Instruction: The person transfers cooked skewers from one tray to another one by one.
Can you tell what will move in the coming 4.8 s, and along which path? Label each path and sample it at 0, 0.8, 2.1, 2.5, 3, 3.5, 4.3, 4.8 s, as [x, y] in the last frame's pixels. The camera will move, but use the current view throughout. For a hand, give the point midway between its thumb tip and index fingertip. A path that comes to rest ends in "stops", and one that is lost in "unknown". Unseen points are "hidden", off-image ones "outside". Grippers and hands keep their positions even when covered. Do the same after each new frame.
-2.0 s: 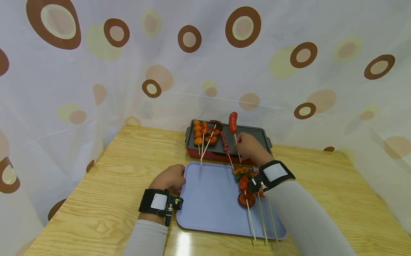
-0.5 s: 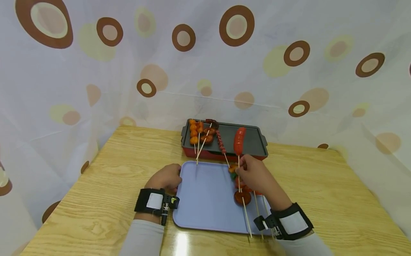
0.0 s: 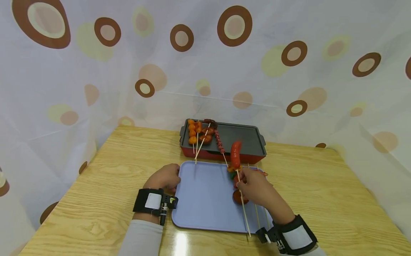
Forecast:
red sausage skewer: [236, 156] [228, 173] [226, 177] stops
right hand: [241, 181] [237, 193] [234, 196] [230, 179] [241, 168] [272, 165] [270, 187] [271, 188]

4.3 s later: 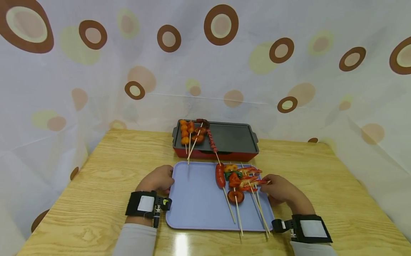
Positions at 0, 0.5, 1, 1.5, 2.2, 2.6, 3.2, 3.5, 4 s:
left hand: [180, 177] [179, 178] [179, 178] [178, 159] [196, 145] [215, 149] [221, 157] stops

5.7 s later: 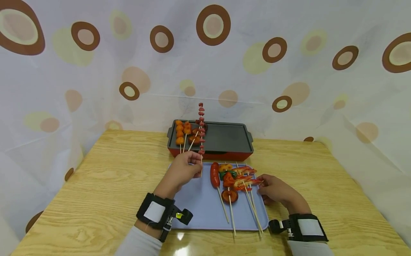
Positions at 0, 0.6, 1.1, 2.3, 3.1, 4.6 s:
skewer of small red meat pieces: [202, 129] [205, 153] [204, 169] [202, 186] [205, 189] [205, 189]
left hand: [208, 161] [204, 188] [204, 200] [201, 218] [209, 218] [200, 156]

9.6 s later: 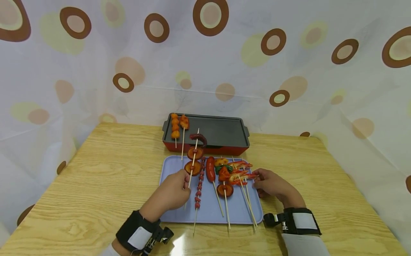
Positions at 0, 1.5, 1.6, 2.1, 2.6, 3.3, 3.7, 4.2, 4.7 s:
skewer with two brown mushrooms and a dark curved piece: [195, 153] [192, 174] stops
left hand: [193, 184] [191, 201] [192, 201] [194, 196] [192, 174] [188, 165] [192, 144] [193, 135] [190, 137]

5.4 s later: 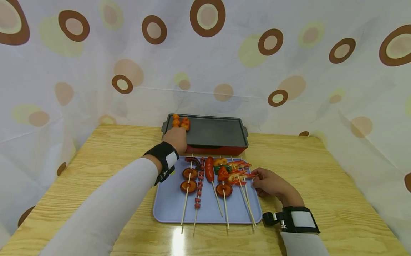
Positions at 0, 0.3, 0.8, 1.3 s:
orange chicken wing skewer: [186, 124] [188, 120] [191, 117] [191, 115]

